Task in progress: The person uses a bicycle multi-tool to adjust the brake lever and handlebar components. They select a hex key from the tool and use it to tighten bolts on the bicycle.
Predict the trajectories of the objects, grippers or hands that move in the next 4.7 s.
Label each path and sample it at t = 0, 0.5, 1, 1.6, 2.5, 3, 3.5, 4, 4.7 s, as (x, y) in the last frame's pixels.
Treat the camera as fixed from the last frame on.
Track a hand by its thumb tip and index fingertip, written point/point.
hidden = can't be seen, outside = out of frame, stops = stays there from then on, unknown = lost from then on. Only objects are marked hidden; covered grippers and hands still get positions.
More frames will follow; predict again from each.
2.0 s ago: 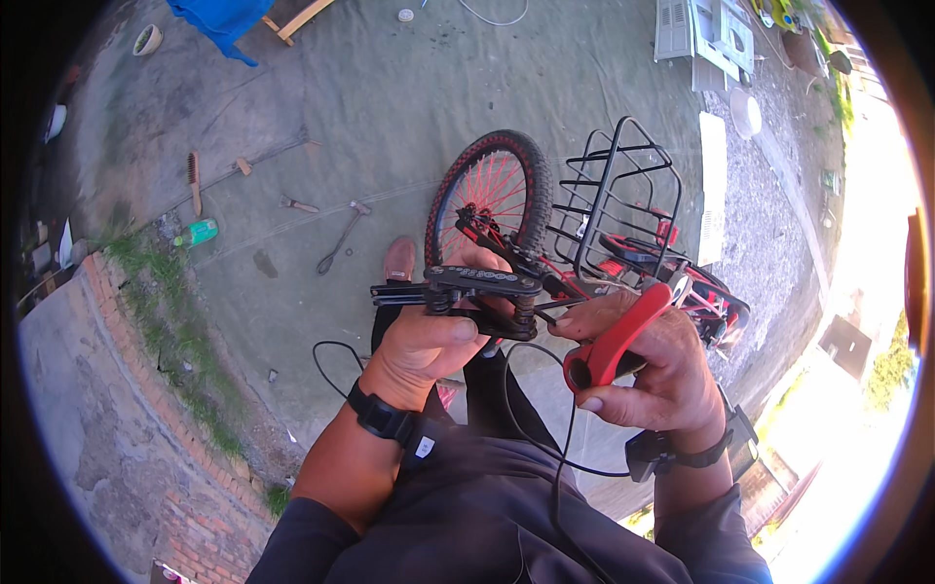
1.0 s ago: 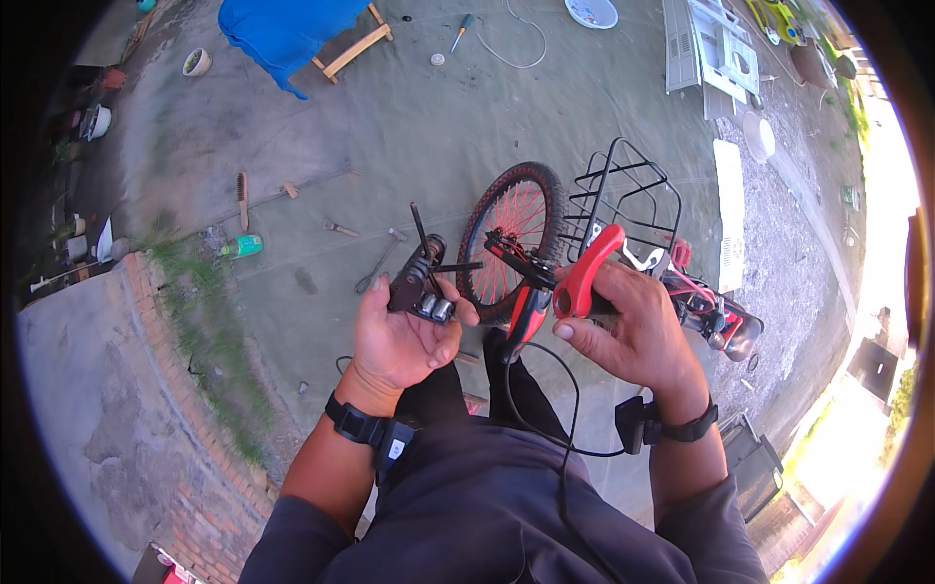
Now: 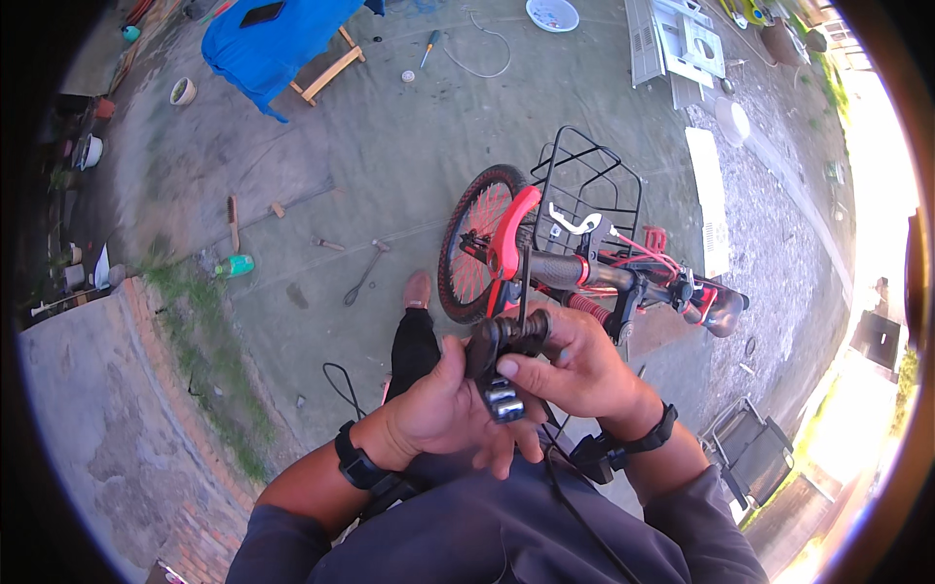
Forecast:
black folding bicycle multi-tool: (504, 361) (517, 342) (518, 340) (505, 332) (497, 312) (490, 318) (476, 319) (465, 336) (474, 357)
left hand: (440, 331)/(541, 395) (502, 388)/(468, 351) (502, 389)/(460, 350) (489, 374)/(464, 330) (477, 354)/(468, 315) (474, 363)/(472, 321) (422, 345)/(454, 329) (378, 331)/(402, 324) (411, 362)/(413, 329)
right hand: (507, 365)/(487, 339) (515, 348)/(505, 314) (500, 337)/(496, 314) (515, 408)/(496, 292) (506, 314)/(490, 290) (494, 321)/(482, 296) (501, 320)/(495, 281) (490, 364)/(481, 310) (512, 396)/(494, 326)

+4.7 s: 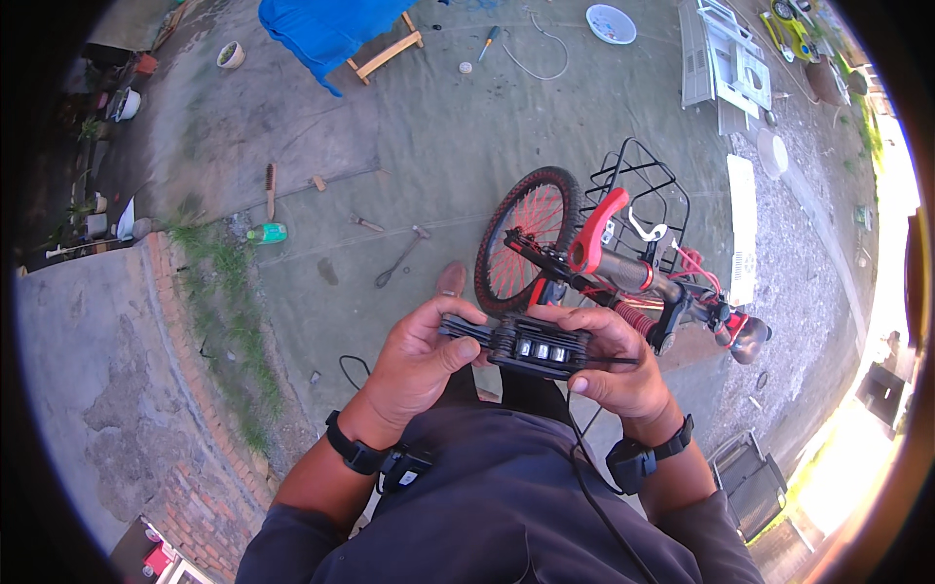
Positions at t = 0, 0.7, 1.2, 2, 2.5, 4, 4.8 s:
black folding bicycle multi-tool: (538, 347) (521, 345) (521, 347) (536, 370) (511, 349) (497, 342) (483, 339)
left hand: (473, 347)/(476, 314) (464, 313)/(473, 311) (487, 330)/(489, 322) (499, 354)/(499, 337) (524, 386)/(509, 314) (511, 389)/(493, 331) (498, 365)/(482, 303)
right hand: (570, 390)/(563, 319) (559, 369)/(535, 316) (531, 365)/(526, 323) (544, 331)/(512, 330) (524, 365)/(520, 322) (530, 338)/(534, 306) (503, 366)/(496, 336)

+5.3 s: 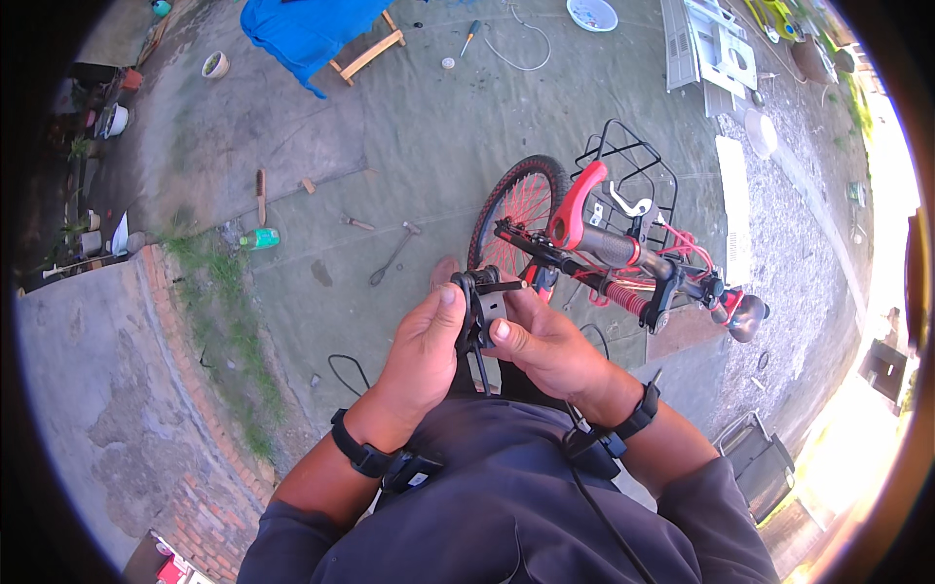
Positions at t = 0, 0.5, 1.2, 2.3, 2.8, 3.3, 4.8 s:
black folding bicycle multi-tool: (481, 307) (502, 302) (507, 304) (486, 339) (492, 330) (494, 321) (497, 307)
left hand: (446, 285)/(486, 278) (471, 282)/(506, 268) (468, 284)/(484, 259) (462, 285)/(476, 283) (474, 354)/(483, 301) (481, 369)/(475, 298) (495, 358)/(463, 287)
right hand: (495, 322)/(475, 272) (492, 326)/(481, 285) (501, 316)/(492, 290) (506, 355)/(490, 325) (512, 346)/(493, 332) (523, 308)/(518, 287) (490, 335)/(513, 259)

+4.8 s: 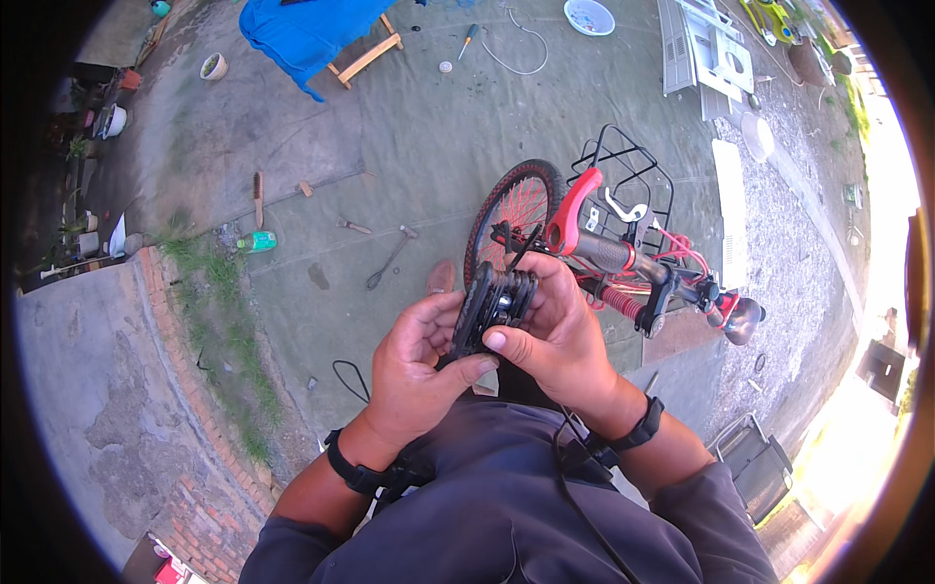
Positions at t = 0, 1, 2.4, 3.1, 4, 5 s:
black folding bicycle multi-tool: (494, 311) (486, 315) (484, 309) (476, 315) (439, 286) (479, 275)
left hand: (492, 362)/(460, 291) (476, 364)/(459, 295) (477, 367)/(477, 282) (440, 312)/(473, 288) (425, 290)/(460, 271) (475, 296)/(481, 251)
right hand: (487, 339)/(510, 264) (524, 274)/(501, 266) (508, 291)/(497, 271) (505, 289)/(491, 274) (537, 288)/(580, 234) (584, 221)/(578, 247)

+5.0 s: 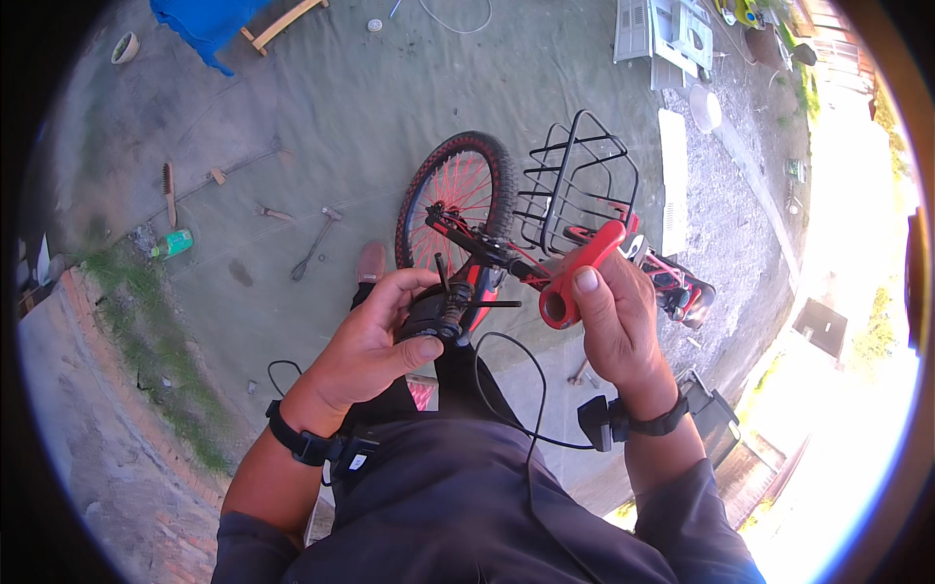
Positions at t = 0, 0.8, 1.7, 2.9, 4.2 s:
black folding bicycle multi-tool: (438, 312) (494, 283) (506, 273) (500, 280) (472, 283)
black handlebar grip with red bar end: (573, 296) (588, 318) (582, 317) (580, 313) (573, 309)
left hand: (440, 347)/(435, 275) (504, 328)/(496, 253) (501, 282)/(483, 251) (510, 303)/(504, 244) (491, 304)/(492, 277)
right hand: (583, 264)/(563, 280) (610, 297)/(577, 322) (600, 301)/(573, 319) (587, 304)/(568, 316) (572, 300)/(559, 308)

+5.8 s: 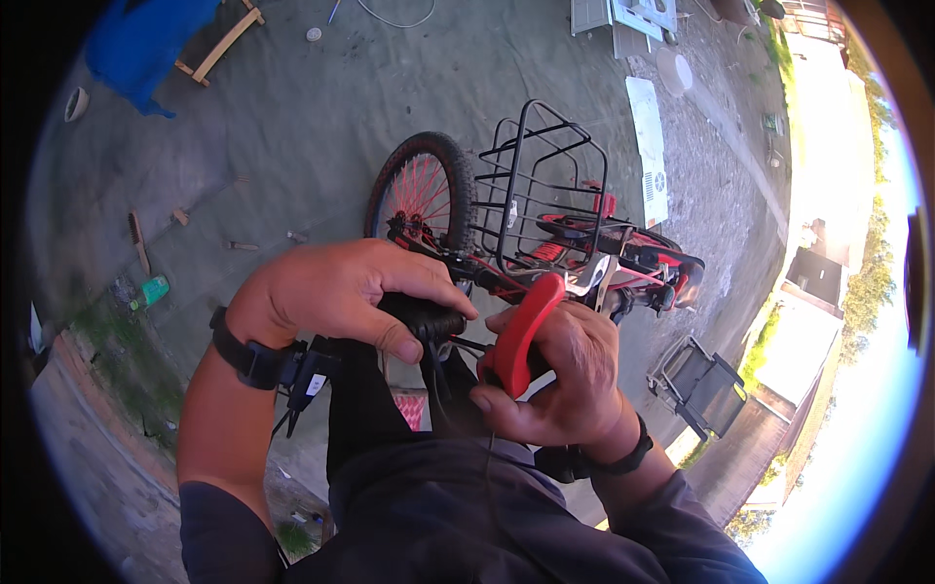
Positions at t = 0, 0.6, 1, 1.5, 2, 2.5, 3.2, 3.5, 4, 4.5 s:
black folding bicycle multi-tool: (424, 321) (412, 316) (378, 300) (424, 376) (418, 380) (416, 374) (409, 375) stops
black handlebar grip with red bar end: (526, 359) (507, 349) (500, 349) (505, 340) (489, 343) (482, 337) (508, 334) stops
left hand: (419, 370)/(468, 312) (416, 351)/(446, 306) (392, 316)/(406, 287) (471, 376)/(445, 304) (471, 373)/(446, 309) (469, 372)/(441, 311) (461, 370)/(437, 306) (464, 375)/(427, 306) stops
right hand: (478, 388)/(502, 327) (461, 378)/(507, 339) (457, 369)/(503, 341) (497, 360)/(523, 315) (500, 328)/(517, 328) (483, 322)/(502, 320) (535, 349)/(579, 289) (533, 347)/(562, 292) (532, 347)/(550, 305) (536, 349)/(551, 305)

